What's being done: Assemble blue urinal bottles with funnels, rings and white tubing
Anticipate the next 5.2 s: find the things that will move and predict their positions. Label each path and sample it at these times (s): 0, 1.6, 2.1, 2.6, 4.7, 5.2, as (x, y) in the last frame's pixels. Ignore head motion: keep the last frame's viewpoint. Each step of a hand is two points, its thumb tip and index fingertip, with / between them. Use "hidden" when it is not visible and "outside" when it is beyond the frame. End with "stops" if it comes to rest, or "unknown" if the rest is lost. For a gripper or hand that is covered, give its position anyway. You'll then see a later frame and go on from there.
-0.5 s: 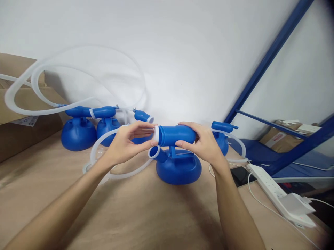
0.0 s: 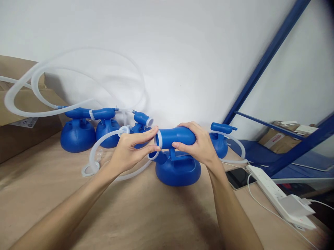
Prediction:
blue funnel with clip handle: (176, 137) (179, 137) (178, 147) stops
white corrugated tube with screw cap: (242, 148) (242, 148) (242, 148) (243, 148) (24, 207) (137, 221)
white funnel rim ring: (159, 139) (170, 134) (168, 147) stops
right hand: (170, 141)/(175, 129) (177, 138)/(184, 131) (190, 144)/(189, 146) (215, 131)/(215, 132) unknown

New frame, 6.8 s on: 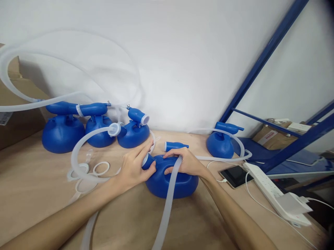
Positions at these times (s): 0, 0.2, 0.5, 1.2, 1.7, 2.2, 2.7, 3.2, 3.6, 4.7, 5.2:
blue urinal bottle: (172, 178) (172, 179) (172, 179) (172, 181) (170, 182) (169, 182) (169, 183) (169, 182) (171, 183) (180, 185) (180, 185)
white corrugated tube with screw cap: (165, 219) (164, 214) (135, 234) (125, 232) (126, 234) (127, 234) (134, 234) (135, 236) (131, 237) (240, 186) outside
left hand: (152, 160)/(156, 140) (153, 162)/(158, 140) (153, 162)/(157, 142) (151, 160)/(148, 155) (149, 158)/(157, 156) (151, 158)/(156, 160) (151, 156)/(155, 155) (149, 156)/(154, 155) (155, 153)/(154, 154) outside/(152, 249) (91, 152)/(90, 157)
right hand: (163, 175)/(163, 160) (163, 176)/(164, 160) (164, 162)/(161, 153) (163, 163)/(162, 160) (159, 168)/(156, 155) (160, 167)/(154, 167) (162, 166)/(153, 167) (162, 168)/(152, 169) (171, 160)/(166, 154) (285, 130)/(264, 136) (298, 117)/(249, 116)

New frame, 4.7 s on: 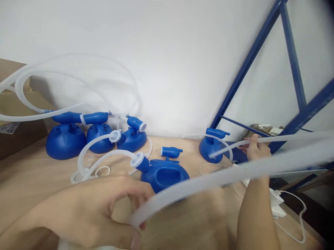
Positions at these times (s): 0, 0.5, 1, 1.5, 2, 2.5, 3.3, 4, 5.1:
blue funnel with clip handle: (171, 152) (171, 152) (171, 152) (171, 152) (171, 152) (171, 152) (155, 132) (125, 121) (158, 144)
white corrugated tube with screw cap: (219, 178) (280, 167) (261, 175) (269, 180) (251, 192) (241, 201) (256, 179) (241, 168) (258, 160)
white funnel rim ring: (161, 151) (161, 151) (161, 151) (161, 151) (161, 151) (161, 151) (136, 132) (99, 120) hidden
left hand: (136, 246)/(151, 220) (97, 156)/(96, 160) (95, 164)/(107, 161) (104, 177)/(110, 169) (100, 174)/(106, 166) (112, 160)/(118, 154) (152, 134)/(148, 121) (116, 117)/(118, 113) (153, 155)/(159, 133)
right hand: (255, 133)/(242, 139) (259, 124)/(228, 122) (211, 125)/(197, 125) (200, 127)/(199, 130) (185, 139)/(186, 141) (186, 143)/(181, 143) (173, 123)/(177, 121) (184, 117)/(183, 116) (216, 118)/(210, 142)

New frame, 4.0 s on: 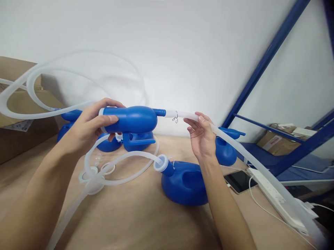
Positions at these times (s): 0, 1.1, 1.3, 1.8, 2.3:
blue funnel with clip handle: (131, 119) (168, 147) (168, 148) (167, 147) (139, 128)
white corrugated tube with screw cap: (274, 181) (307, 174) (313, 172) (273, 189) (275, 188)
white funnel rim ring: (102, 118) hidden hidden (139, 148) (109, 136)
left hand: (121, 115)/(123, 111) (162, 158)/(170, 134) (161, 158)/(169, 141) (158, 152)/(175, 147) (143, 140)/(145, 114)
right hand: (198, 115)/(196, 114) (243, 118)/(230, 146) (235, 120)/(228, 150) (218, 121)/(215, 147) (177, 127)/(167, 128)

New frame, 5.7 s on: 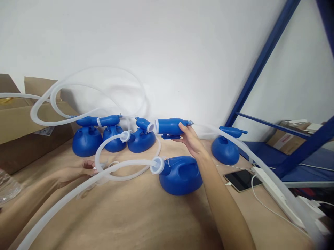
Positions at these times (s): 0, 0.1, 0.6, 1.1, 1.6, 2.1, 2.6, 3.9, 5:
blue funnel with clip handle: (172, 126) (171, 127) (170, 128) (169, 129) (168, 131) (167, 131) (168, 132) (141, 146) (146, 148)
white corrugated tube with screw cap: (271, 175) (272, 174) (275, 176) (276, 176) (271, 174) (267, 171) (269, 172) (243, 157) (271, 157)
white funnel rim ring: (157, 126) (156, 128) (156, 129) (154, 130) (154, 132) (153, 133) (154, 133) hidden hidden
translucent lid with strap: (99, 167) (99, 168) (88, 165) (90, 163) (94, 164) (88, 168) (82, 171) (123, 157) (133, 136)
left hand: (102, 174)/(99, 170) (102, 173)/(99, 168) (96, 160)/(98, 162) (92, 164)/(95, 160) (101, 175)/(97, 170) unknown
right hand: (178, 122)/(174, 123) (177, 123)/(174, 123) (176, 125)/(175, 124) (175, 125)/(173, 124) (172, 127)/(171, 125) (172, 127)/(171, 126) (172, 127)/(171, 126) (149, 133)/(147, 134) (148, 166)/(141, 139)

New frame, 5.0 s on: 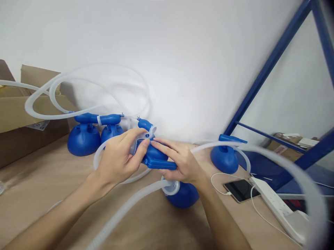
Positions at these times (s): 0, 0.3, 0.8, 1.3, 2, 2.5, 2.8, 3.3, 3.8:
blue funnel with clip handle: (156, 154) (159, 160) (159, 159) (153, 158) (153, 160) (154, 161) (156, 160) (153, 138) (173, 154)
blue urinal bottle: (183, 193) (183, 193) (183, 193) (183, 193) (183, 193) (183, 193) (183, 193) (183, 193) (185, 184)
white corrugated tube with screw cap: (300, 177) (286, 179) (247, 181) (228, 181) (221, 182) (224, 178) (244, 171) (263, 176) (265, 211)
translucent lid with strap: (142, 140) (156, 153) (158, 148) (138, 154) (156, 151) (149, 146) (145, 143) (139, 139) (164, 162)
left hand: (147, 140)/(148, 134) (149, 157)/(159, 143) (147, 150)/(162, 147) (148, 148)/(155, 146) (148, 147)/(160, 146) (150, 149)/(158, 148) (150, 154)/(159, 148) (149, 143)/(148, 132) (160, 157)/(171, 153)
right hand: (157, 173)/(150, 143) (169, 169)/(154, 145) (168, 159)/(154, 145) (166, 155)/(150, 150) (167, 158)/(151, 155) (168, 159)/(153, 161) (168, 157)/(157, 155) (187, 162)/(180, 153) (188, 170)/(181, 162)

